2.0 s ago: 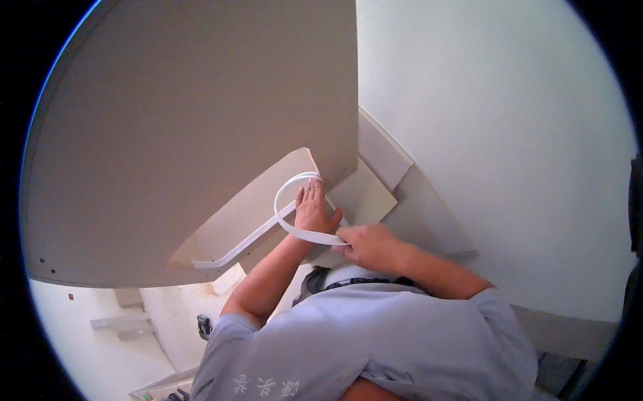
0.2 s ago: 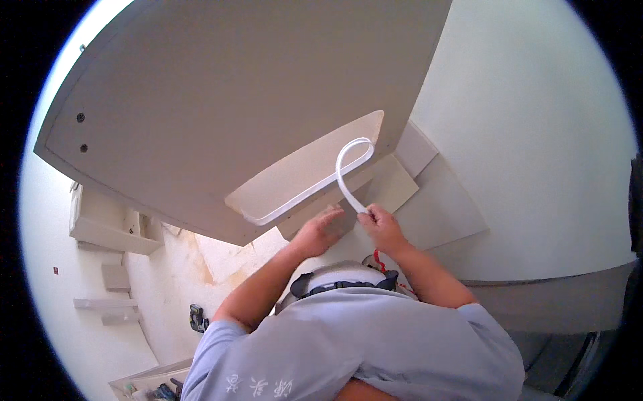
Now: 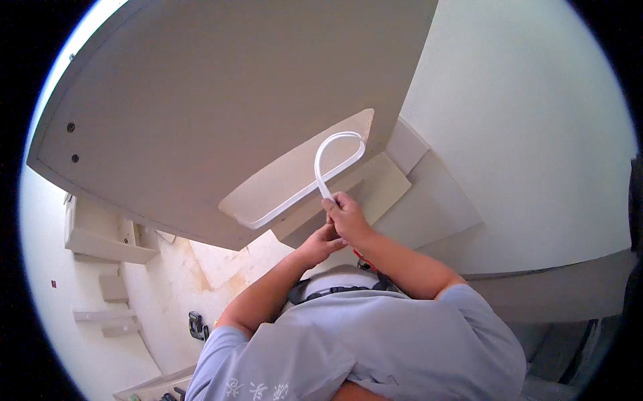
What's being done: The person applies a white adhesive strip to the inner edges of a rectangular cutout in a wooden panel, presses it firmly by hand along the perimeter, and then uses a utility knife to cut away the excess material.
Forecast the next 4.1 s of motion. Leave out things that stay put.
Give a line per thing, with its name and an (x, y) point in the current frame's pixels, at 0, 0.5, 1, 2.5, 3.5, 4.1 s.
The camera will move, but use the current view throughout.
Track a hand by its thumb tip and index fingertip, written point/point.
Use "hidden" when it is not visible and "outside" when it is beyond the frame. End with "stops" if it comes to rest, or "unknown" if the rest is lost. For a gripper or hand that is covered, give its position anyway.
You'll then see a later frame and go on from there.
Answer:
red backing film: (364, 263) (317, 203) (316, 205) (319, 204) (309, 215) (320, 202)
left hand: (347, 241)/(350, 229) (312, 229)/(318, 227) (301, 235)/(304, 229) (299, 232)/(300, 226) (292, 237)/(293, 234) (300, 225)/(301, 223)
right hand: (325, 201)/(327, 206) (357, 174)/(381, 158) (354, 156)/(390, 130) (359, 143)/(393, 113) (358, 146)/(392, 116) (357, 139)/(395, 112)

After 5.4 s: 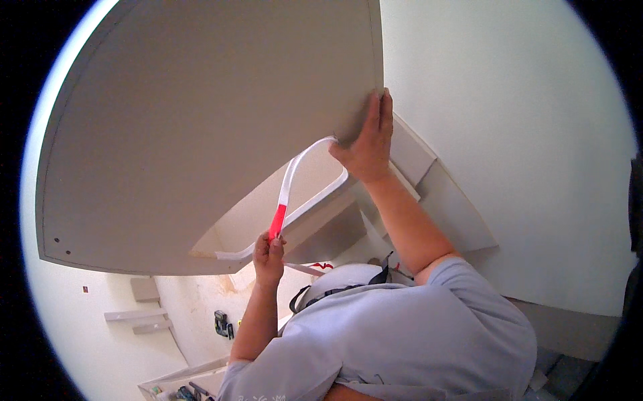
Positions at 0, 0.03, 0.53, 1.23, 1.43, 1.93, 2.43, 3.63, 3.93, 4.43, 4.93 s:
white adhesive edge strip: (298, 160) (298, 161) (292, 175) (294, 178) (296, 175) (281, 182) (291, 174) (278, 188) (280, 187) stops
red backing film: (277, 222) (278, 221) (287, 215) (297, 223) (296, 223) (288, 219) (289, 223) (278, 211) stops
left hand: (277, 238)/(279, 233) (275, 238)/(278, 234) (284, 225)/(293, 228) (296, 227)/(303, 229) (296, 227)/(304, 227) (287, 218)/(296, 221) (289, 228)/(297, 230) (281, 214)/(291, 216) stops
right hand: (334, 141)/(377, 93) (334, 140)/(377, 93) (336, 138)/(375, 90) (321, 143)/(356, 89) (320, 142)/(346, 91) (319, 136)/(349, 85) (328, 205)/(324, 164) (323, 202)/(314, 161) (350, 185)/(334, 148) (355, 182)/(342, 143) (303, 194)/(298, 158)

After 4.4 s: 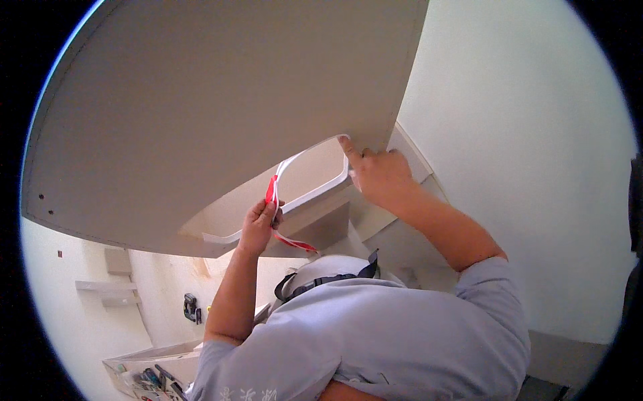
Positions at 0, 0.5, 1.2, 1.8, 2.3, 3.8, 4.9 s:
white adhesive edge strip: (283, 167) (283, 166) (274, 179) (282, 177) (286, 174) (278, 176) (259, 182)
red backing film: (271, 193) (264, 194) (238, 259) (294, 213) stops
left hand: (272, 202)/(282, 206) (271, 202)/(282, 204) (250, 277)/(259, 280) (252, 292)/(244, 276) (83, 260)/(75, 248) (62, 140)/(47, 127) (88, 113)/(67, 100)
right hand: (355, 176)/(348, 136) (308, 178)/(305, 142) (330, 163)/(319, 138) (336, 154)/(322, 137) (333, 160)/(318, 137) (307, 175)/(301, 139) (283, 181)/(277, 147)

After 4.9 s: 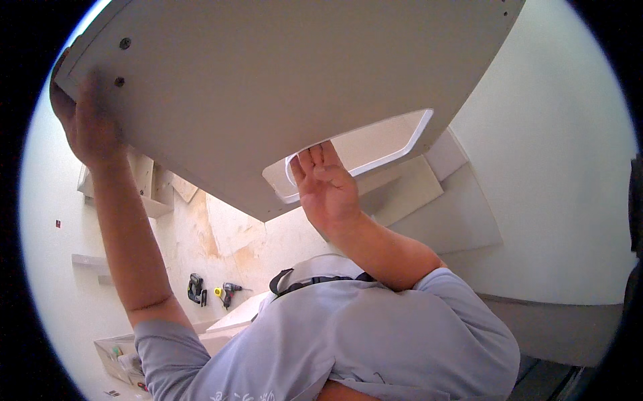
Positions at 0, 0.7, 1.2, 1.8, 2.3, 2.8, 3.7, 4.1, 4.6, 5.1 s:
white adhesive edge strip: (289, 168) (282, 172) (292, 168) (300, 158) (276, 166) (271, 163) (272, 172) (271, 169) stops
left hand: (97, 72)/(77, 59) (107, 54)/(92, 36) (143, 30)/(113, 13) (159, 23)/outside unknown
right hand: (318, 171)/(314, 131) (303, 168)/(298, 126) (303, 165)/(295, 132) (297, 167)/(296, 162) (274, 167)/(274, 163) (265, 163)/(267, 160) (260, 167)/(261, 164) (275, 152)/(277, 148) (287, 154)/(291, 152) (292, 153)/(287, 153)

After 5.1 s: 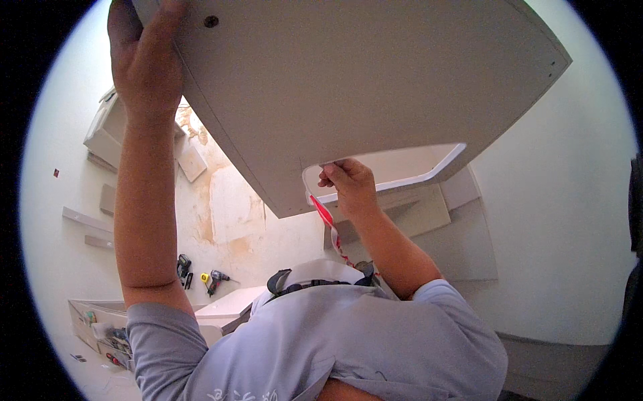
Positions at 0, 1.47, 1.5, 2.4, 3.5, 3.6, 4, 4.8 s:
white adhesive edge strip: (306, 176) (296, 183) (297, 184) (358, 193) (309, 184) (309, 183) (296, 179) (291, 186)
red backing film: (327, 217) (327, 217) (327, 217) (327, 217) (341, 235) (341, 227) (334, 214) (328, 217)
right hand: (327, 168)/(322, 167) (357, 175)/(336, 153) (364, 174)/(345, 151) (452, 161)/(452, 144) (321, 191)/(317, 185) (323, 190)/(319, 187) (315, 179)/(312, 181) (308, 186)/(306, 188)

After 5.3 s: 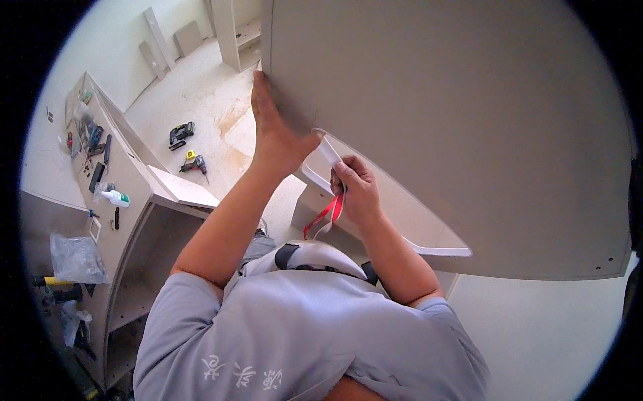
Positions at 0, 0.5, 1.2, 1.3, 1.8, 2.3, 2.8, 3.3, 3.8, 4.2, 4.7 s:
white adhesive edge strip: (330, 153) (325, 148) (315, 152) (315, 152) (315, 164) (324, 171) (325, 176) (320, 181) (312, 176) (318, 186) (318, 186)
red backing film: (331, 210) (334, 207) (327, 207) (325, 206) (330, 213) (346, 225) (343, 216) (326, 201) stops
left hand: (313, 129)/(255, 73) (309, 128)/(251, 73) (309, 140)/(262, 87) (309, 140)/(264, 88) (305, 139)/(263, 89) (306, 142)/(262, 93) (315, 148)/(275, 102) (318, 146)/(277, 100) (317, 149)/(281, 102) (169, 114)/(171, 112) (114, 154)/(108, 154)
right hand: (338, 164)/(335, 166) (330, 156)/(328, 161) (312, 147)/(308, 154) (312, 145)/(307, 154) (326, 169)/(317, 178) (341, 178)/(335, 184) (343, 181)/(338, 185) (351, 184)/(350, 176) (353, 187)/(352, 178) (377, 201)/(378, 195) (304, 232)/(303, 227)

